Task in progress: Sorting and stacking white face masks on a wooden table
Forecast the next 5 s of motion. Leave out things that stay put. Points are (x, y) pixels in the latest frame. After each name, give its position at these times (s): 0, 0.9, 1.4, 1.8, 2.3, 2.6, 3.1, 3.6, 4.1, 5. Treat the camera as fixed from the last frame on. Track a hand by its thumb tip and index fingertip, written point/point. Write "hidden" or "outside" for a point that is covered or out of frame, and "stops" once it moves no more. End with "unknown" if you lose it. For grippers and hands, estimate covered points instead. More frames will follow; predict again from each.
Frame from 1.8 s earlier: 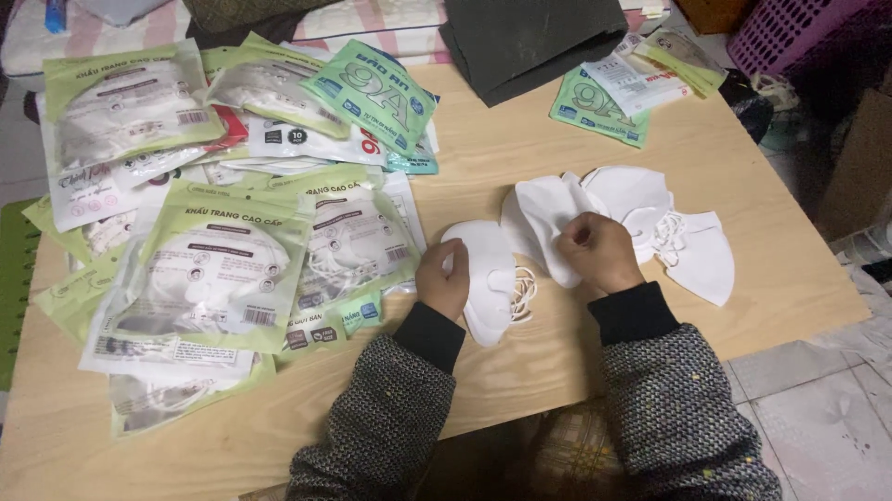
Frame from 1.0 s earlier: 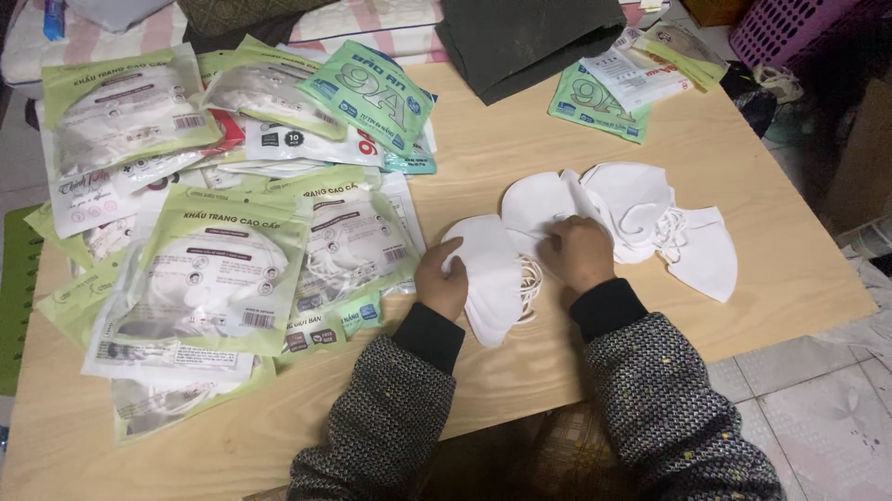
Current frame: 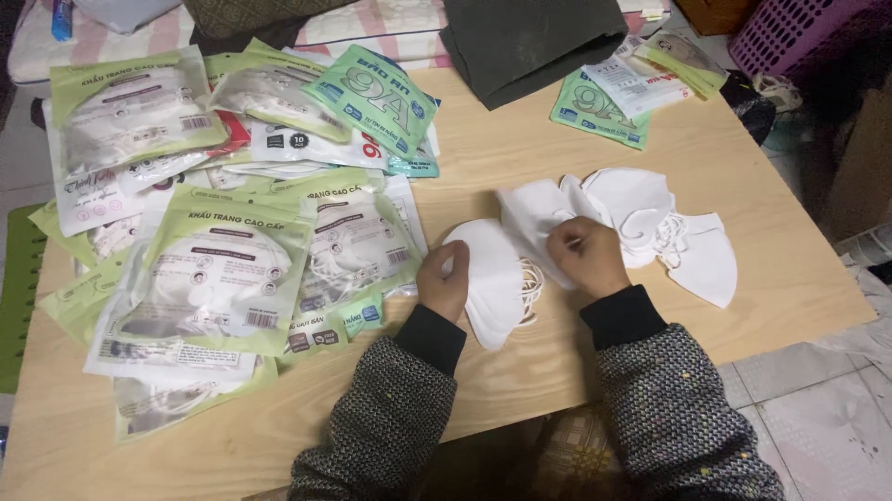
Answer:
white face mask: (541, 225) (495, 267) hidden hidden hidden hidden hidden hidden hidden hidden
white face mask: hidden (543, 215) (499, 262) (499, 270) (499, 270) hidden hidden hidden hidden hidden
white face mask: hidden hidden (558, 217) (558, 217) (559, 222) (508, 256) (497, 262) (496, 267) (496, 267) hidden
white face mask: hidden hidden hidden hidden hidden (545, 219) (547, 229) (558, 229) (553, 221) (504, 257)
left hand: (463, 246)/(460, 241) (456, 262)/(466, 249) (465, 248)/(461, 245) (456, 252)/(454, 246) (458, 258)/(465, 244) (452, 239)/(462, 241) (459, 256)/(453, 248) (461, 261)/(468, 247) (451, 237)/(465, 243) (446, 233)/(463, 240)
right hand: (550, 239)/(551, 237) (553, 238)/(559, 231) (507, 277)/(502, 271) (558, 250)/(564, 234) (569, 241)/(572, 232) (544, 260)/(540, 251) (547, 254)/(563, 232) (581, 232)/(584, 224) (564, 236)/(570, 222) (525, 255)/(523, 248)

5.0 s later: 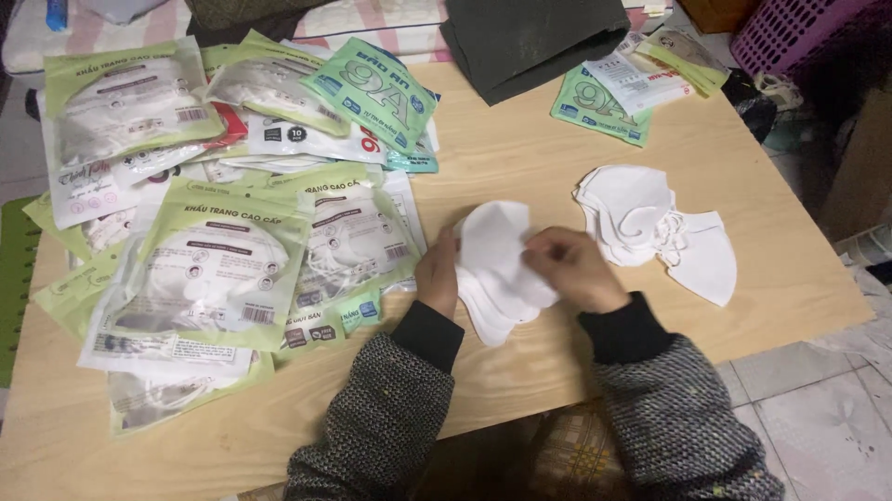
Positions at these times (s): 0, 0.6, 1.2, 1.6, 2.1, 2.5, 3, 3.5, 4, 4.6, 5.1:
white face mask: (629, 206) (629, 203) (591, 209) (495, 271) (497, 273) hidden hidden hidden hidden hidden hidden
white face mask: hidden hidden (630, 205) (630, 205) (628, 207) (501, 262) (497, 271) (497, 271) hidden hidden hidden
white face mask: hidden hidden hidden hidden hidden (627, 211) (627, 207) (553, 219) (499, 276) (499, 276) hidden
white face mask: hidden hidden hidden hidden hidden hidden hidden (624, 205) (624, 205) (625, 203) (512, 268)
left hand: (444, 228)/(461, 236) (460, 252)/(445, 224) (462, 247)/(466, 239) (461, 248)/(459, 245) (461, 251)/(460, 231) (468, 239)/(469, 238) (462, 251)/(444, 220) (463, 242)/(463, 237) (459, 252)/(454, 227) (462, 255)/(469, 242) (467, 249)/(468, 241)
right hand: (523, 252)/(521, 245) (611, 237)/(632, 213) (596, 221)/(596, 213) (530, 249)/(525, 245) (628, 227)/(629, 219) (519, 265)/(513, 255) (599, 250)/(621, 227) (569, 243)/(560, 231) (590, 233)/(591, 220) (639, 222)/(639, 213) (540, 255)/(525, 251)

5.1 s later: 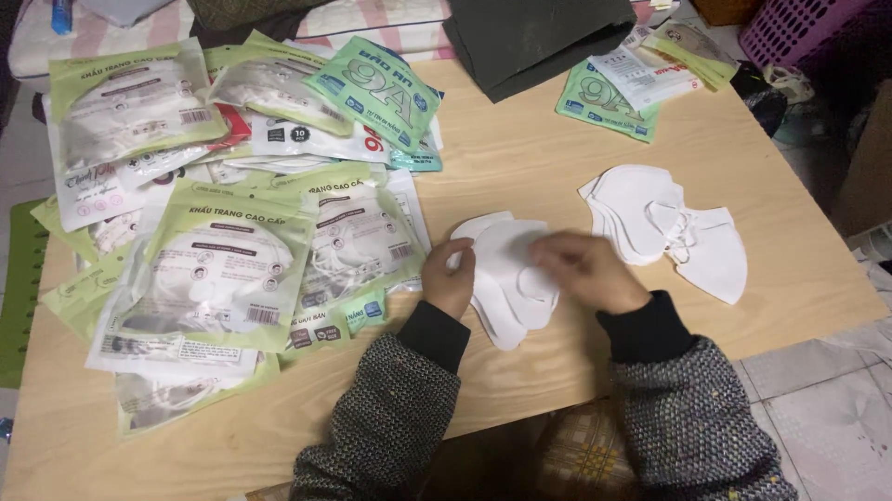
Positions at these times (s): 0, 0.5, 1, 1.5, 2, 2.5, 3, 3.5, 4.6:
white face mask: (637, 207) (639, 205) (521, 256) (513, 270) (513, 270) hidden hidden hidden hidden
white face mask: hidden hidden (639, 207) (639, 203) (623, 210) (509, 269) (509, 271) hidden hidden
white face mask: hidden hidden hidden hidden hidden (639, 212) (640, 210) (510, 268) (519, 272)
white face mask: hidden hidden hidden hidden hidden hidden hidden (643, 217) (620, 204)
left hand: (470, 248)/(471, 240) (465, 251)/(472, 237) (474, 241)/(474, 242) (473, 252)/(464, 227) (472, 251)/(478, 242) (468, 245)/(472, 247) (475, 251)/(464, 245) (476, 234)/(476, 242) (486, 256)/(482, 231)
right hand: (544, 255)/(529, 250) (636, 243)/(638, 237) (556, 256)/(543, 245) (630, 246)/(641, 232) (630, 222)/(625, 215) (559, 240)/(554, 233) (648, 235)/(654, 228) (521, 290)/(511, 274) (623, 220)/(620, 214)

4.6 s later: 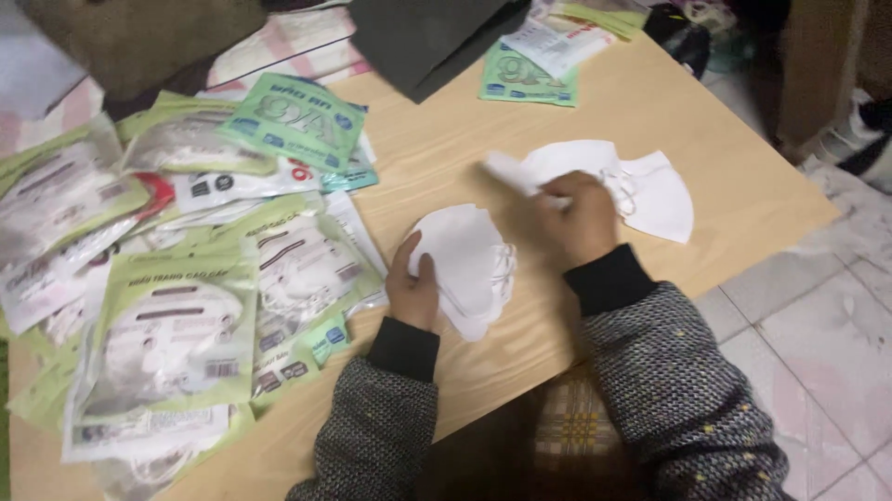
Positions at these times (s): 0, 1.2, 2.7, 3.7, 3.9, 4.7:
white face mask: (523, 181) (447, 262) hidden hidden hidden hidden
white face mask: (574, 167) (522, 165) (418, 248) hidden hidden hidden
white face mask: hidden hidden (474, 185) (415, 253) (417, 255) (427, 252)
left hand: (425, 257)/(414, 235) (402, 249)/(401, 243) (379, 255)/(384, 252) (405, 259)/(339, 238) (400, 260)/(329, 232) (408, 258)/(371, 222)
right hand: (543, 194)/(540, 188) (525, 199)/(523, 189) (485, 204)/(486, 193) (548, 219)/(555, 204) (553, 203)/(555, 196) (545, 217)/(555, 202)

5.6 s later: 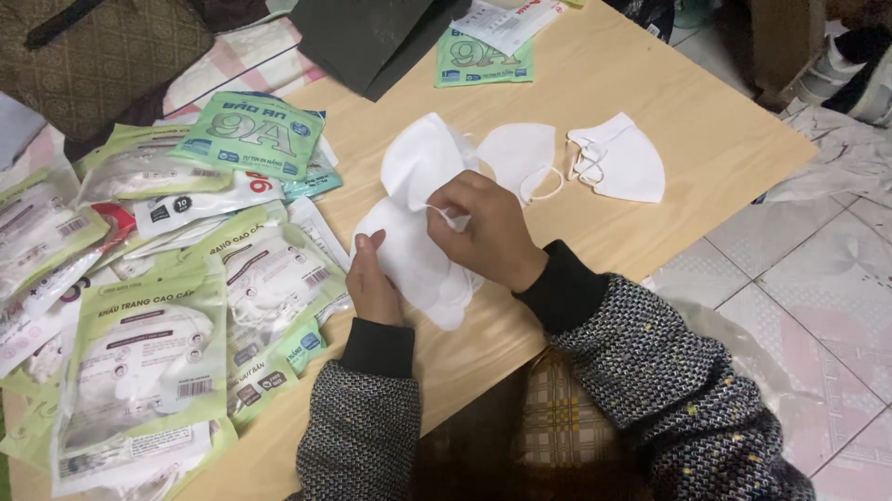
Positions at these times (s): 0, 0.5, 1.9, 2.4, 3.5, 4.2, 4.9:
stack of white face masks: (425, 267) (425, 267) (425, 267) (433, 252) (482, 178) stops
white face mask: (424, 164) (373, 223) (376, 246) hidden hidden hidden hidden
white face mask: (520, 157) (520, 157) (459, 150) (350, 227) (405, 253) (396, 244) (415, 267)
left hand: (360, 236)/(380, 230) (345, 237)/(377, 227) (361, 230)/(363, 225) (329, 245)/(310, 236) (385, 243)/(369, 234) (386, 232)/(376, 232) (412, 244)/(387, 246)
right hand: (431, 211)/(433, 207) (424, 213)/(425, 205) (471, 178)/(473, 167) (411, 270)/(410, 239) (498, 181)/(494, 173) (397, 289)/(392, 277) (470, 218)/(464, 187)

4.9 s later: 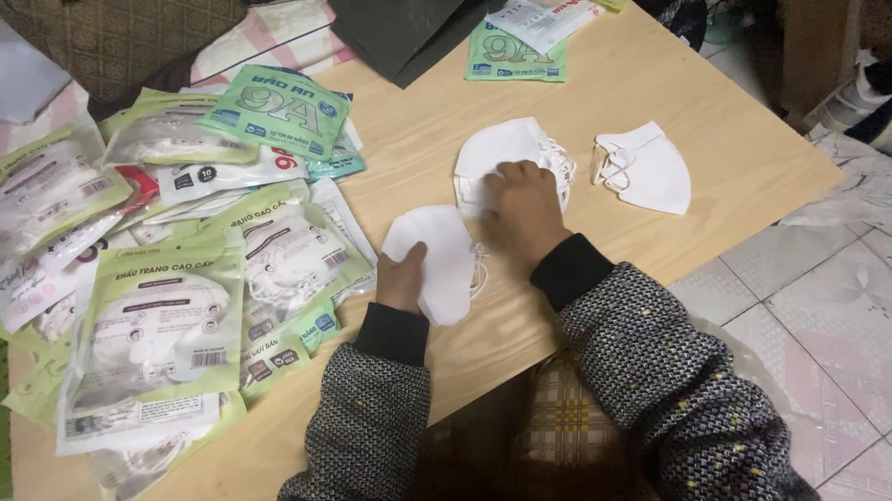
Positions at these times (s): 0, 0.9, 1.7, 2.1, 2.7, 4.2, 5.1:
white face mask: (505, 161) (435, 250) hidden hidden hidden hidden hidden
white face mask: hidden (515, 162) (430, 249) (434, 250) (434, 250) hidden hidden
white face mask: hidden hidden (514, 167) (514, 167) (513, 169) (438, 251) hidden
white face mask: hidden hidden hidden hidden hidden (517, 170) (442, 252)
left hand: (431, 236)/(404, 235) (414, 242)/(374, 216) (413, 225)/(406, 224) (413, 242)/(379, 211) (413, 241)/(409, 224) (410, 241)/(399, 216) (412, 240)/(402, 220)
right hand: (492, 215)/(488, 183) (477, 224)/(476, 215) (451, 261)/(443, 253) (534, 204)/(537, 188) (531, 191)/(532, 182) (529, 213)/(526, 191) (479, 217)/(474, 209)

